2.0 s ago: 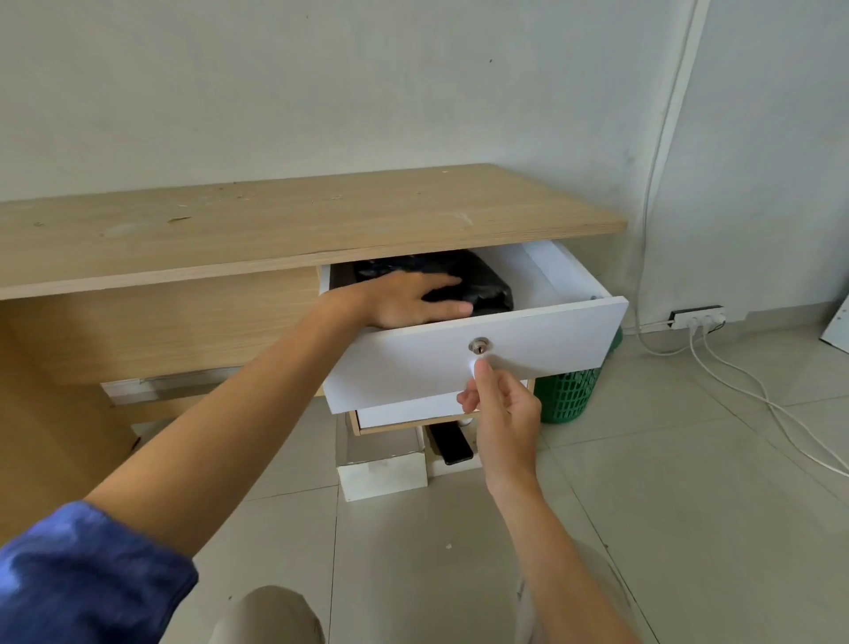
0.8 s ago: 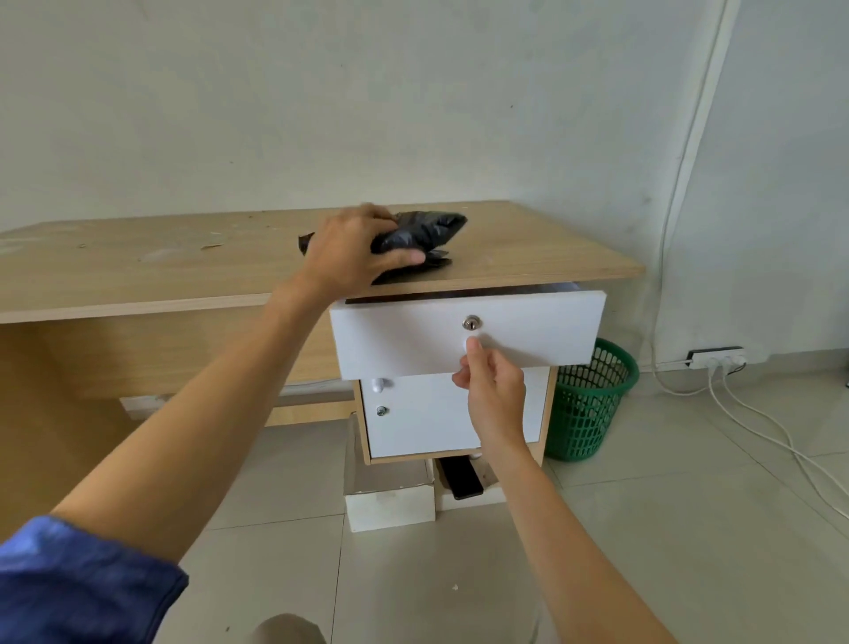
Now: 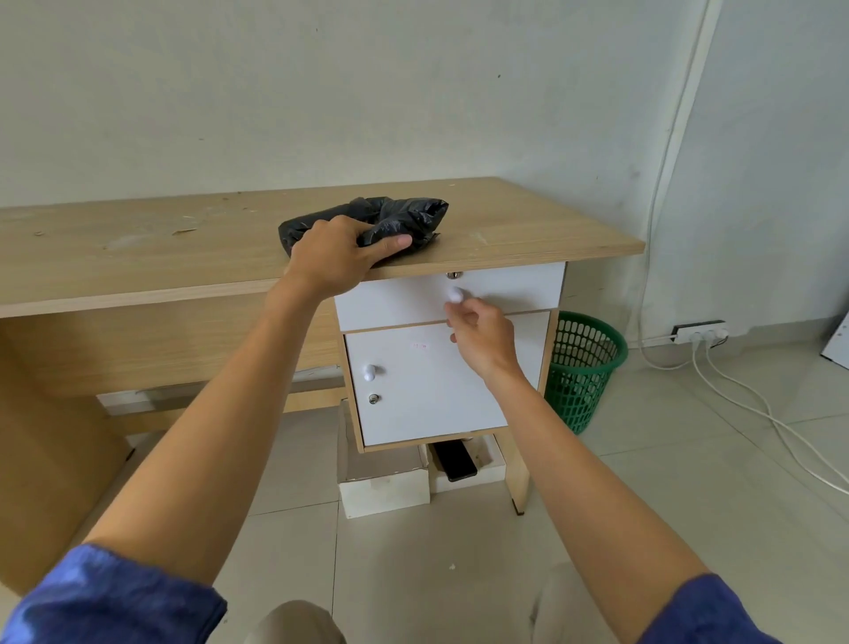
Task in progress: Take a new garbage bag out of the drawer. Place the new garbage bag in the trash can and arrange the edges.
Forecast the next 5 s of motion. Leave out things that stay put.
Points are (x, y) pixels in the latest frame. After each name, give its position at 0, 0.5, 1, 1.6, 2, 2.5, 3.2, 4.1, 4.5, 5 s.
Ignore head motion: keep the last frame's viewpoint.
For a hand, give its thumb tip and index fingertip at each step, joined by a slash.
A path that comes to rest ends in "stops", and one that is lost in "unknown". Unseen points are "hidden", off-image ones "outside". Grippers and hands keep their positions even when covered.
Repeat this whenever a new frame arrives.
black garbage bag: (374, 226) (483, 164) outside outside (699, 50) (623, 213) (582, 338) (586, 329) (572, 333) (569, 331)
left hand: (408, 233)/(368, 265) (469, 136)/(476, 171) outside outside (659, 52)/(647, 51) (616, 192)/(617, 216) (570, 314)/(562, 316) (582, 284)/(561, 289) (544, 294)/(562, 293) (549, 303)/(542, 284)
right hand: (451, 301)/(447, 309) (528, 188)/(540, 170) outside outside (735, 31)/(723, 47) (639, 199)/(635, 205) (579, 307)/(573, 302) (571, 288)/(577, 284) (588, 301)/(581, 306) (593, 294)/(585, 285)

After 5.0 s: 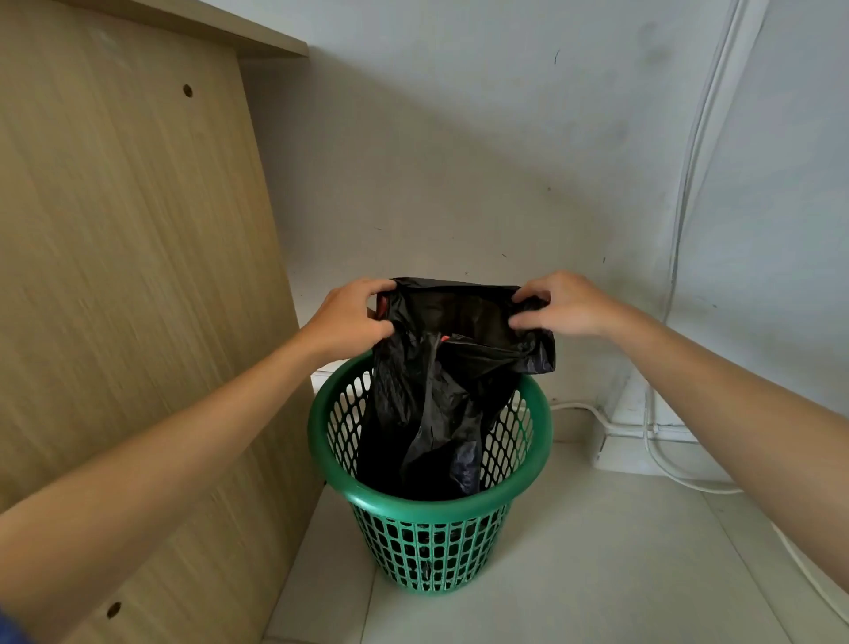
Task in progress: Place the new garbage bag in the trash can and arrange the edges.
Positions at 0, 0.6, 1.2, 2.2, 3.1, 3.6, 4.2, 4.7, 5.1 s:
black garbage bag: (438, 392) (429, 389) (441, 382) (428, 418) (433, 416) (442, 408) (439, 416) (440, 418) (428, 422)
left hand: (393, 325)/(397, 284) (423, 314)/(432, 290) (397, 319)/(420, 308) (377, 344)/(371, 358) (369, 425)/(380, 408) (357, 384)/(343, 399) (397, 483)/(391, 483) (369, 436)/(340, 469) (380, 462)/(386, 462)
right hand: (511, 321)/(511, 300) (516, 311)/(482, 307) (517, 295)/(494, 292) (530, 364)/(500, 363) (514, 398)/(510, 387) (557, 382)/(534, 373) (525, 436)/(520, 430) (579, 475)/(571, 467) (495, 424)/(497, 423)

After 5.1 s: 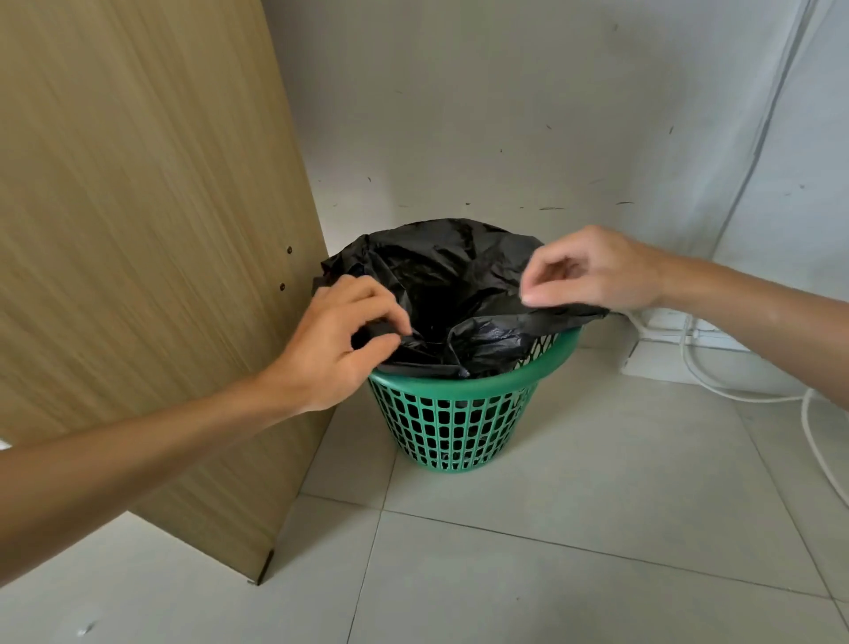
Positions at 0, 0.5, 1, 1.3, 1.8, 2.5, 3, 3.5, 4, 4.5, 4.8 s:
black garbage bag: (451, 299) (453, 304) (451, 323) (458, 319) (460, 326) (468, 343) (515, 348) (518, 351) (518, 349) (514, 335) (518, 328)
green mesh trash can: (454, 374) (454, 374) (454, 374) (454, 374) (454, 374) (460, 393) (503, 392) (505, 395) (504, 397) (505, 384) (507, 379)
left hand: (400, 336)/(406, 337) (410, 368)/(396, 385) (376, 343)/(367, 352) (358, 272)/(359, 255) (334, 253)/(333, 271) (403, 231)/(398, 250) (443, 239)/(442, 254) (438, 231)/(424, 262) (432, 241)/(403, 269) (409, 258)/(421, 281) (407, 261)/(415, 277)
right hand: (523, 301)/(526, 303) (548, 381)/(526, 364) (548, 380)/(534, 380) (537, 264)/(542, 256) (578, 269)/(565, 288) (527, 237)/(526, 258) (560, 227)/(555, 250) (592, 241)/(589, 260) (621, 260)/(605, 290) (643, 281)/(621, 297) (651, 289)/(651, 310)

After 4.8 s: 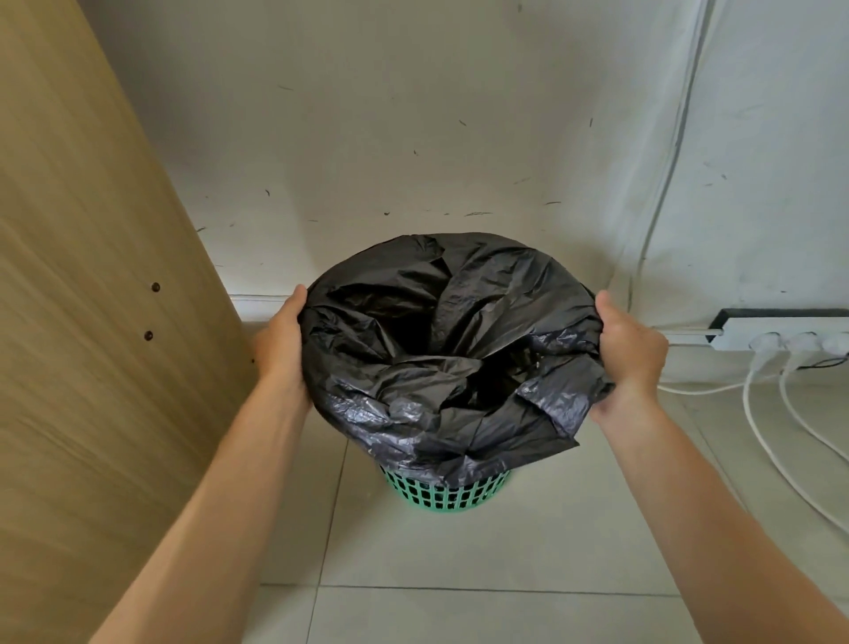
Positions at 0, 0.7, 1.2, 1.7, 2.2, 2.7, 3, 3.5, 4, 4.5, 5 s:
black garbage bag: (451, 353) (430, 338) (427, 345) (424, 341) (429, 335) (435, 328) stops
green mesh trash can: (448, 409) (428, 399) (425, 405) (423, 401) (427, 398) (430, 395) stops
left hand: (314, 287)/(328, 304) (291, 340)/(319, 361) (385, 384)/(393, 391) (430, 423)/(367, 413) (452, 439)/(402, 461) (462, 425)/(441, 446) (473, 423)/(470, 429) (490, 419)/(493, 430) (496, 423)/(497, 429) (515, 397)/(517, 420) (509, 394)/(512, 410)
right hand: (590, 296)/(592, 321) (556, 355)/(578, 314) (555, 377)/(573, 348) (543, 385)/(557, 367) (542, 400)/(561, 381) (522, 416)/(531, 410) (524, 416)/(529, 406) (504, 430)/(518, 406) (511, 419)/(526, 409) (525, 414)/(526, 403) (532, 416)/(532, 402)

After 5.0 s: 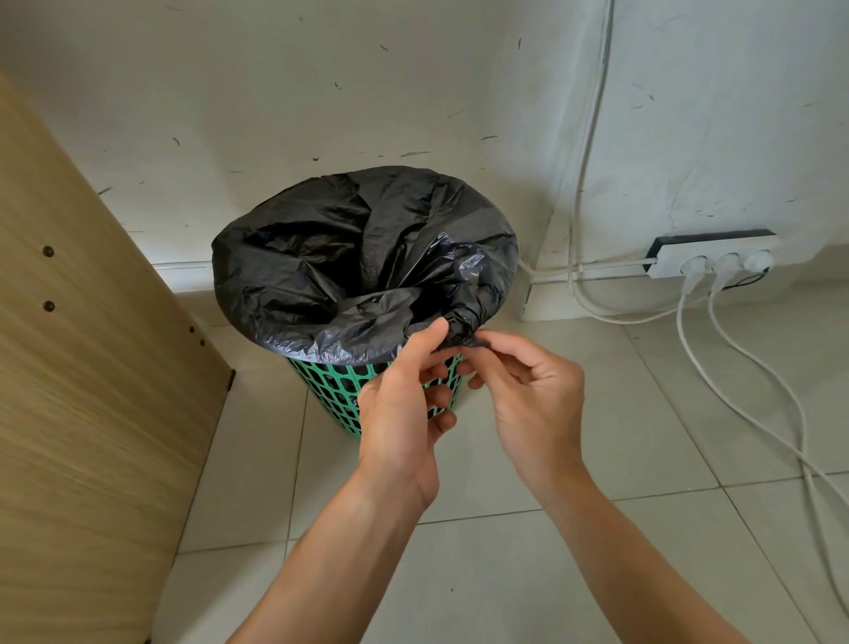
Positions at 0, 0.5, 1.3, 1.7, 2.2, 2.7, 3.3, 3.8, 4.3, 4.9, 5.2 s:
black garbage bag: (366, 266) (365, 264) (362, 259) (372, 259) (379, 258) (367, 262) (376, 269) (402, 281) (397, 289) (397, 313) (408, 320)
green mesh trash can: (373, 341) (371, 342) (368, 340) (379, 342) (380, 344) (366, 349) (372, 352) (398, 360) (397, 369) (398, 390) (406, 394)
left hand: (445, 330)/(454, 347) (443, 324)/(450, 350) (318, 317)/(343, 357) (317, 321)/(304, 334) (274, 307)/(281, 308) (237, 287)/(243, 291) (222, 264)/(226, 264) (244, 245)/(256, 261) (251, 257)/(265, 258) (269, 206)/(271, 233) (281, 237)/(281, 255)
right hand: (471, 350)/(469, 335) (465, 337)/(462, 334) (464, 290)/(468, 301) (493, 275)/(489, 276) (503, 268)/(501, 270) (492, 241)/(484, 244) (489, 226)/(483, 239) (499, 217)/(488, 222) (491, 211)/(481, 215) (451, 193)/(448, 206) (438, 192)/(435, 210)

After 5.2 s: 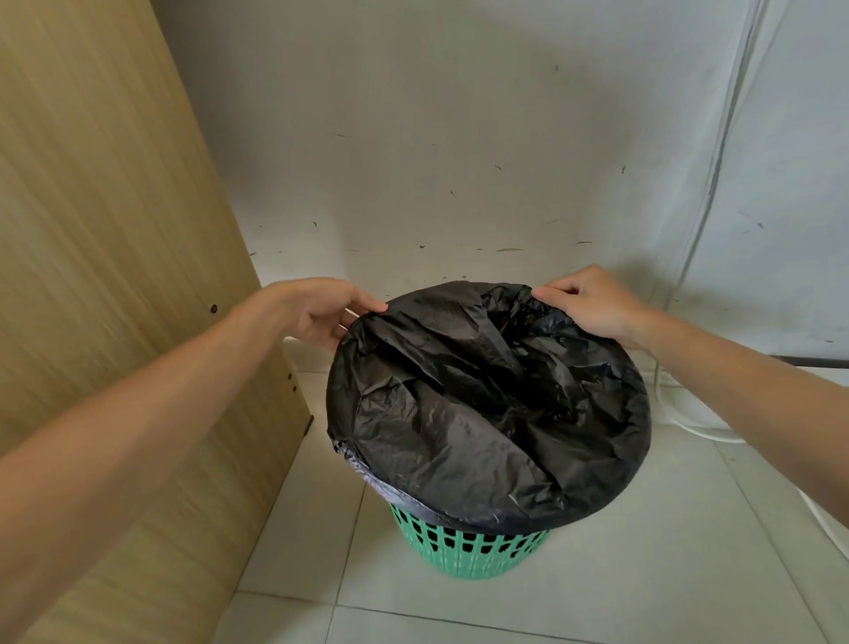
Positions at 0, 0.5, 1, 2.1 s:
black garbage bag: (487, 405) (485, 411) (488, 427) (475, 405)
green mesh trash can: (478, 482) (474, 485) (474, 492) (467, 464)
left hand: (385, 314)/(381, 328) (374, 317)/(391, 327) (422, 294)/(416, 308) (460, 377)/(467, 339)
right hand: (531, 290)/(526, 305) (520, 288)/(515, 294) (496, 287)/(497, 291) (507, 393)/(486, 358)

